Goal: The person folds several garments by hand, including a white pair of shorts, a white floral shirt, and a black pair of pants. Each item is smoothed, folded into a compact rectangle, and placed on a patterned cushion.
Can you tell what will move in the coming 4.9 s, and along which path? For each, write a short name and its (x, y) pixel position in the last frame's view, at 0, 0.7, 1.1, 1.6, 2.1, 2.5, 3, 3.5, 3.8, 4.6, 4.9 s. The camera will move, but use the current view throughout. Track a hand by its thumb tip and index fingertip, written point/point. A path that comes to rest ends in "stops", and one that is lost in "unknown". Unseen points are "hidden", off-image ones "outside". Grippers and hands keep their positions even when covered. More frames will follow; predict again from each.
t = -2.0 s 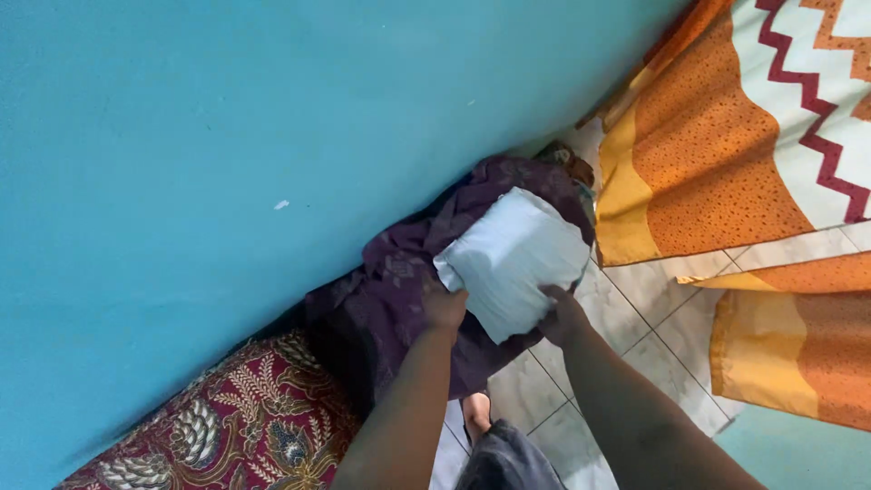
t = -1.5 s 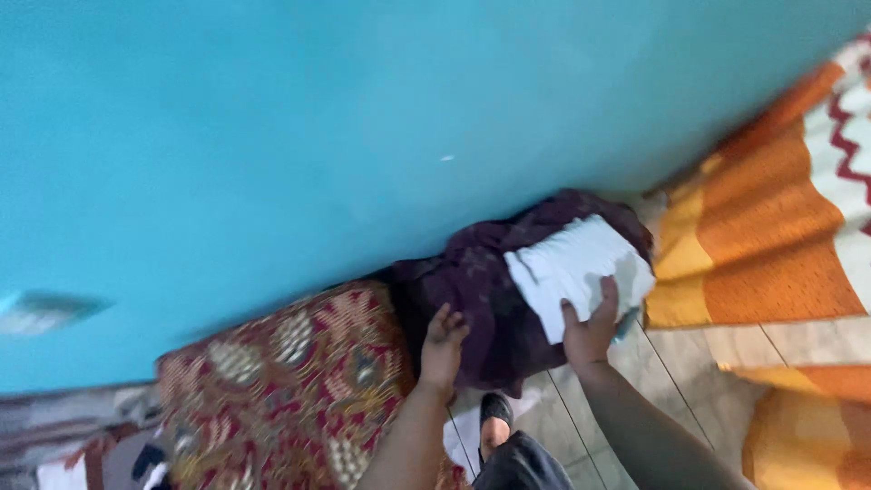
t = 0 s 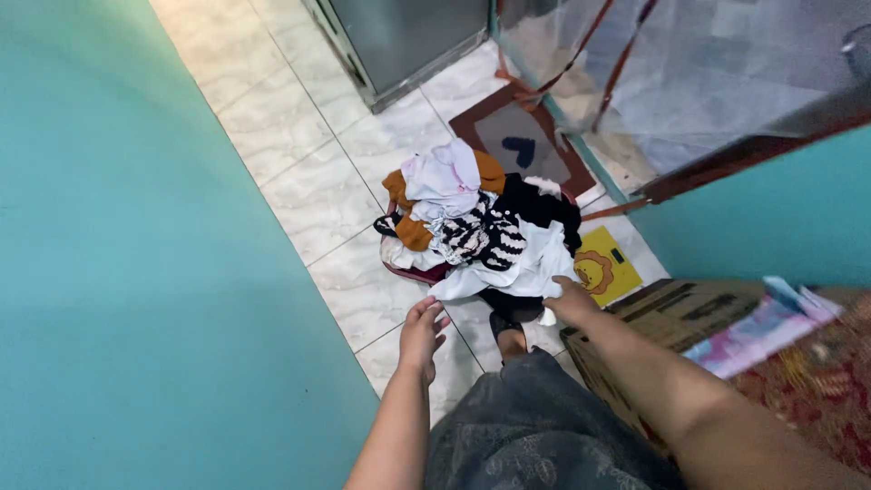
white floral shirt: (524, 267) (531, 236) (504, 221) (438, 161) (460, 116) (451, 155) (341, 150) (588, 85) (526, 43) (557, 98) outside
left hand: (435, 308)/(435, 299) (454, 247)/(452, 244) (453, 268)/(452, 264) (374, 84)/(441, 71) (486, 124)/(527, 57) outside outside unknown
right hand: (546, 301)/(555, 277) (499, 250)/(507, 248) (561, 215)/(557, 209) (717, 97)/(738, 134) (516, 88)/(496, 115) (496, 70)/(472, 81) (506, 44)/(475, 42) (440, 85)/(419, 85) (426, 99)/(407, 99) outside outside

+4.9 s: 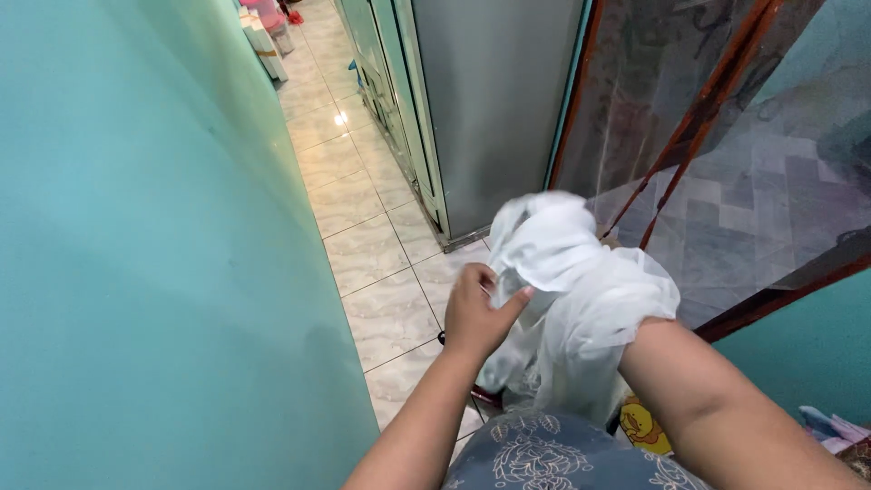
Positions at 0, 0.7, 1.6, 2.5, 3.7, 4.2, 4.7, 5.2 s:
white floral shirt: (578, 302) (465, 259) (455, 274) (486, 284) (491, 281) (496, 294) (497, 287) (498, 269)
left hand: (530, 302)/(506, 291) (429, 216)/(451, 208) (382, 233)/(400, 220) (431, 230)/(452, 221) (441, 237)/(459, 224) (471, 242)/(491, 232) (478, 238)/(498, 224) (467, 236)/(487, 220)
right hand: (519, 223)/(502, 216) (506, 222)/(491, 214) (492, 241)/(477, 238) (474, 232)/(459, 230) (493, 229)/(478, 229) (479, 237)/(463, 237) (486, 228)/(472, 228) (466, 225)/(450, 222)

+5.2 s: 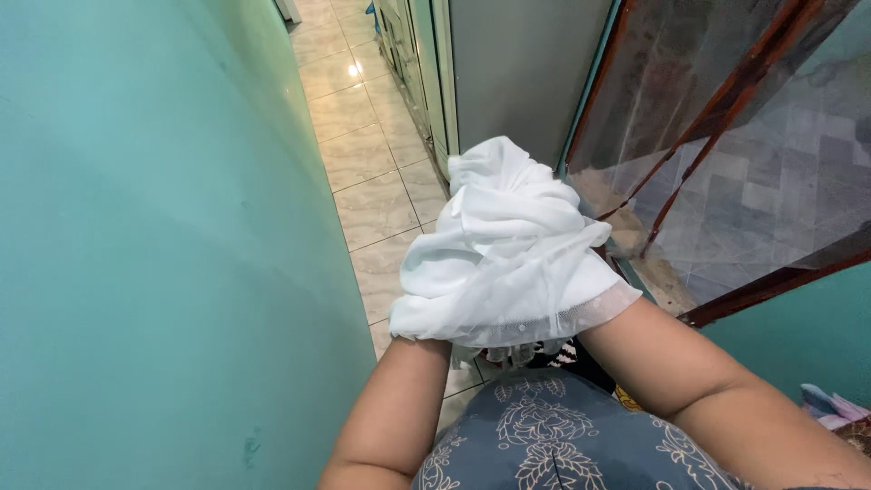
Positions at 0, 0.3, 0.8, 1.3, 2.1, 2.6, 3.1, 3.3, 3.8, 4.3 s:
white floral shirt: (506, 256) (501, 258) (486, 264) (467, 282) (464, 245) (492, 216) (501, 267) (506, 275) (480, 284) (477, 291)
left hand: (474, 219)/(497, 200) (465, 222)/(485, 201) (442, 214)/(461, 190) (423, 221)/(440, 197) (399, 216)/(422, 204) (296, 211)/(287, 201) (436, 221)/(422, 179) (435, 217)/(452, 197) (455, 225)/(442, 204) (460, 231)/(432, 229)
right hand: (473, 210)/(456, 204) (483, 185)/(465, 183) (451, 229)/(428, 226) (469, 260)/(446, 263) (547, 139)/(528, 143) (593, 122)/(562, 122) (531, 220)/(534, 224) (536, 236)/(543, 231) (493, 226)/(482, 168) (484, 222)/(479, 217)

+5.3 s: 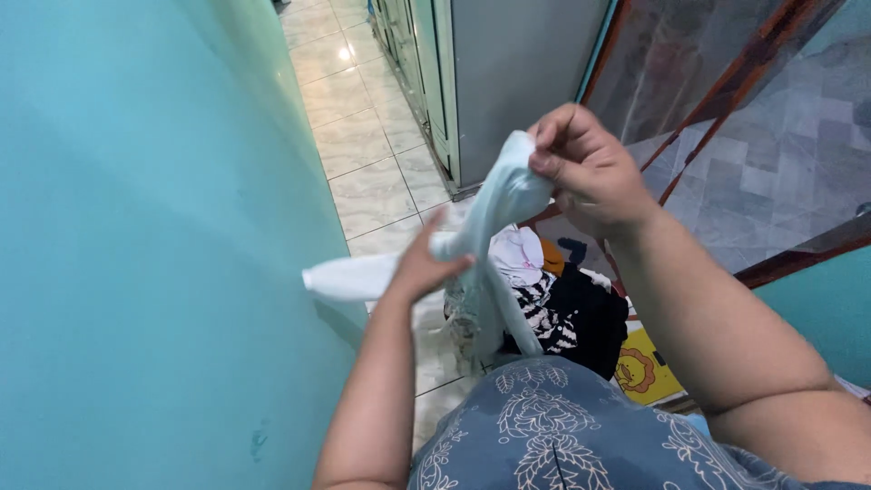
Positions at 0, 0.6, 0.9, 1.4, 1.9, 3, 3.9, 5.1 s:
white floral shirt: (479, 252) (512, 279) (498, 306) (516, 254) (521, 244) (488, 269) (482, 295) (579, 281)
left hand: (470, 263)/(438, 211) (470, 267)/(467, 250) (500, 280)/(497, 241) (403, 224)/(403, 211) (452, 248)/(452, 235) (395, 240)/(424, 229) (413, 258)/(459, 237) (545, 170)/(559, 155)
right hand: (538, 154)/(547, 142) (670, 191)/(704, 160) (526, 273)/(503, 251) (604, 179)/(590, 162) (604, 164)/(602, 155) (615, 193)/(606, 186) (517, 266)/(510, 253) (718, 319)/(722, 298)

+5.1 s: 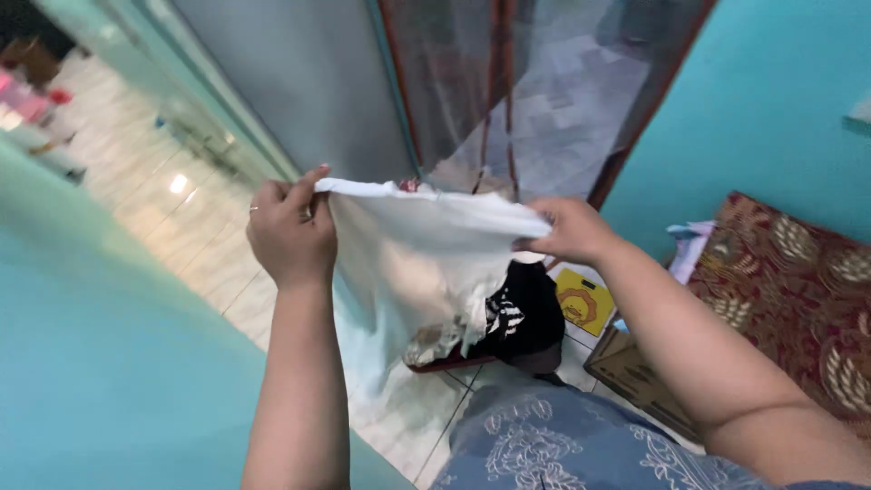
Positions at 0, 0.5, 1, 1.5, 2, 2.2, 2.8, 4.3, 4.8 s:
white floral shirt: (415, 265) (702, 233) outside (730, 370) (707, 368) (692, 368) (683, 369) (717, 364) (711, 373)
left hand: (323, 192)/(327, 174) (662, 123)/(671, 107) outside (567, 360)/(561, 377) (613, 430)/(591, 364) (583, 426)/(580, 383) (570, 426)/(572, 386) (586, 313)/(566, 303) (559, 363)/(549, 356)
right hand: (532, 233)/(527, 216) outside unknown

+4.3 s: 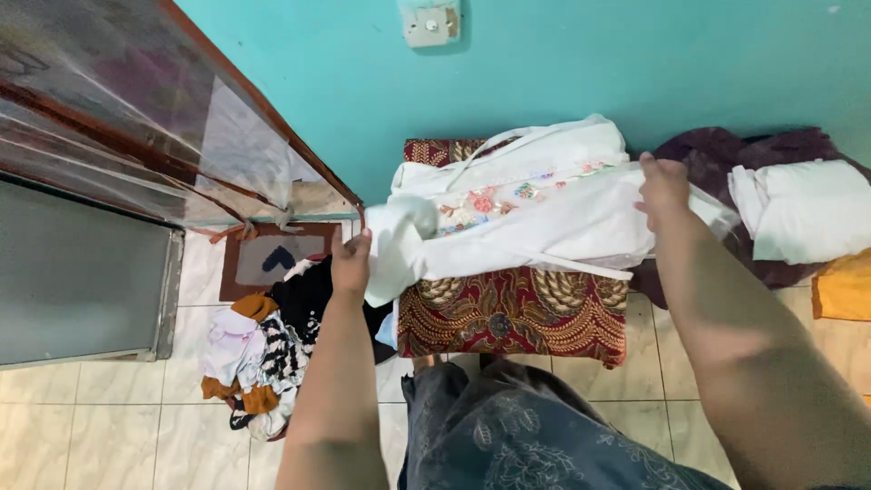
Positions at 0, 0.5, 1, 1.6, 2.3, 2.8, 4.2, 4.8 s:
white floral shirt: (510, 211) (515, 218) (515, 240) (514, 240) (557, 215) (654, 102) (597, 187) (572, 216)
left hand: (370, 240)/(355, 235) (386, 293)/(382, 285) (369, 307)/(362, 285) (384, 318)/(373, 300) (495, 268)/(477, 262) (531, 166)/(522, 144) (514, 281)/(493, 266) (417, 281)/(413, 286)
right hand: (641, 169)/(643, 171) (554, 294)/(570, 280) (590, 250)/(604, 220) (502, 235)/(484, 207) (507, 245)/(486, 238) (554, 154)/(553, 137) (624, 212)/(604, 211) (576, 256)/(580, 251)

